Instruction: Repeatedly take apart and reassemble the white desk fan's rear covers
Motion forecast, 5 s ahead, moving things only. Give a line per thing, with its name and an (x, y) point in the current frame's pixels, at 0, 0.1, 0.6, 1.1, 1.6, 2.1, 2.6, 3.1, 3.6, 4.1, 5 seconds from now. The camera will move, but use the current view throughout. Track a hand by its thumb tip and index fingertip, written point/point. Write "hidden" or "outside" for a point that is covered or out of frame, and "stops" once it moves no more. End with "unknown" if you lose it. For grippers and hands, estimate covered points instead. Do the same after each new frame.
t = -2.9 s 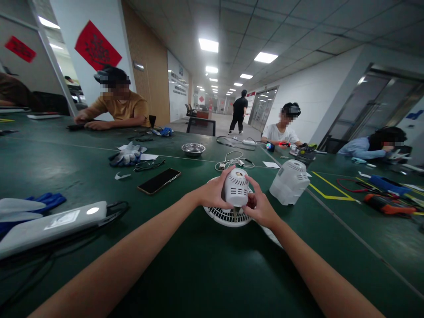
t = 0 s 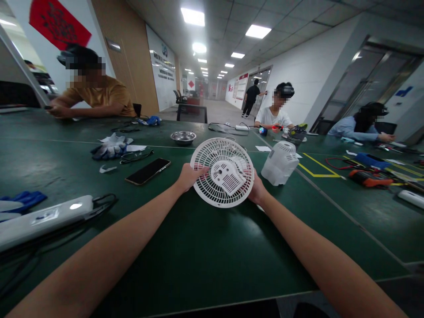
white vented motor cover: hidden (243, 168) (258, 169) (259, 175) (259, 175) (259, 175) (259, 175) hidden hidden hidden hidden
stack of white motor covers: (280, 163) (280, 163) (280, 163) (282, 161) (292, 150) (267, 151) (269, 152) (265, 156) (267, 156) (288, 158) (287, 162)

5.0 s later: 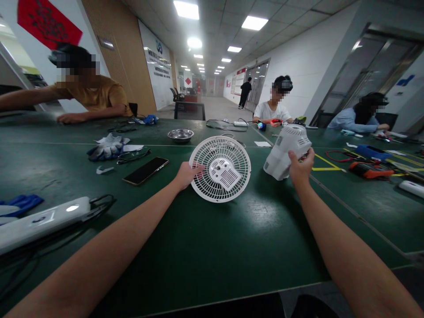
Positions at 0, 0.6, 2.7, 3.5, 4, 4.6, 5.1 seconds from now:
white round fan grille with motor: (220, 169) (221, 168) (215, 180) (216, 182) (215, 183) (216, 187) (215, 193)
white vented motor cover: (295, 139) hidden (244, 161) (248, 159) (229, 159) (227, 164) (228, 170)
left hand: (206, 166)/(204, 166) (206, 165)/(204, 166) (197, 157)/(203, 163) (203, 163)/(204, 165) (203, 163)/(204, 165) (218, 174)/(219, 163) (219, 181)/(220, 167)

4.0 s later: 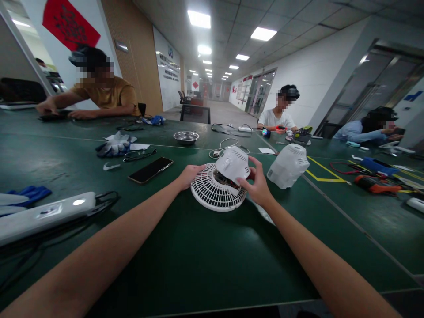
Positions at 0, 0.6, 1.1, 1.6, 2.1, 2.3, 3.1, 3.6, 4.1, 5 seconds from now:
white round fan grille with motor: (218, 187) (219, 192) (218, 197) (218, 196) (223, 196) (223, 197) (224, 196) (224, 196) (224, 188) (227, 172)
white vented motor cover: (233, 164) (231, 169) (232, 175) (230, 172) (230, 174) (230, 174) (230, 176) (232, 175) (237, 169) (241, 174)
left hand: (207, 166)/(208, 169) (222, 179)/(223, 168) (222, 186)/(224, 172) (222, 187)/(225, 169) (221, 190)/(226, 155) (224, 193)/(226, 152) (224, 193)/(228, 159) (228, 192)/(228, 155) (207, 164)/(210, 164) (212, 167)/(212, 168)
right hand: (238, 177)/(247, 158) (237, 183)/(241, 160) (234, 186)/(239, 161) (233, 185)/(239, 160) (235, 190)/(239, 161) (237, 192)/(239, 162) (238, 194)/(237, 163) (233, 192)/(241, 159) (237, 186)/(248, 158) (244, 171)/(235, 175)

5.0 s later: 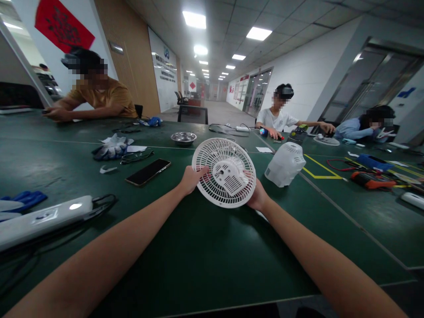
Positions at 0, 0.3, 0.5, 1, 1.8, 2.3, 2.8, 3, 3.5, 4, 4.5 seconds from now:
stack of white motor covers: (286, 164) (286, 164) (286, 164) (286, 164) (266, 158) (286, 159) (287, 162) (287, 163) (282, 170) (282, 170) (284, 166)
white vented motor cover: (237, 174) (252, 171) (260, 169) (258, 178) (258, 178) hidden hidden hidden hidden hidden hidden
white vented motor cover: hidden hidden hidden hidden hidden hidden hidden (295, 148) (283, 144) (247, 173) (249, 173)

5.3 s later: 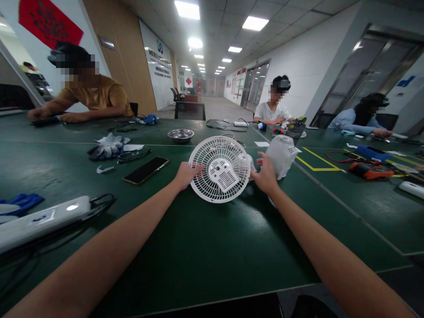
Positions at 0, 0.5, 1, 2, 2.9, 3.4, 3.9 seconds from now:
white round fan grille with motor: (219, 169) (219, 171) (218, 168) (213, 186) (214, 190) (212, 198) (212, 198)
white vented motor cover: (247, 167) (251, 166) (252, 167) (247, 167) (223, 169) (223, 173) (223, 173)
left hand: (205, 167)/(204, 167) (205, 166)/(204, 167) (200, 159)/(201, 163) (201, 169)/(202, 171) (206, 171)/(206, 161) (217, 188)/(214, 173) (216, 187)/(213, 175)
right hand: (248, 168)/(259, 154) (248, 168)/(255, 157) (236, 168)/(232, 165) (247, 172)/(256, 156) (229, 179)/(235, 156) (229, 185)/(230, 158) (225, 187)/(228, 157)

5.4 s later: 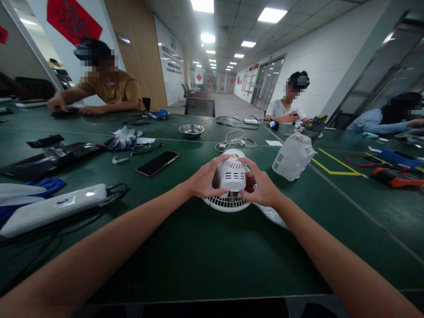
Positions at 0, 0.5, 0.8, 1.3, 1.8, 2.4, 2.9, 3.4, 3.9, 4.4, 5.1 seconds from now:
white round fan grille with motor: (228, 196) (228, 196) (227, 180) (231, 162) (231, 168) stops
stack of white motor covers: (293, 157) (293, 157) (293, 157) (293, 157) (293, 157) (296, 156) (307, 139) (283, 147) (299, 152) (299, 157) (297, 158)
white vented motor cover: (233, 174) (236, 168) (238, 161) (245, 164) (260, 157) (268, 168) (268, 168) (268, 168) hidden hidden hidden
white vented motor cover: hidden hidden hidden hidden hidden hidden hidden hidden hidden (310, 139) (253, 164)
left hand: (226, 192)/(228, 155) (227, 184)/(228, 154) (210, 159)/(211, 158) (209, 158)/(212, 155) (214, 164)/(213, 164) stops
right hand: (241, 192)/(237, 160) (238, 183)/(246, 151) (240, 180)/(250, 151) (253, 164)/(244, 165) (257, 166)/(265, 153) (290, 162)/(314, 149) (290, 153)/(311, 150) (274, 158)/(293, 152) (294, 157)/(316, 152) (301, 155)/(323, 146) (253, 173)/(263, 167)

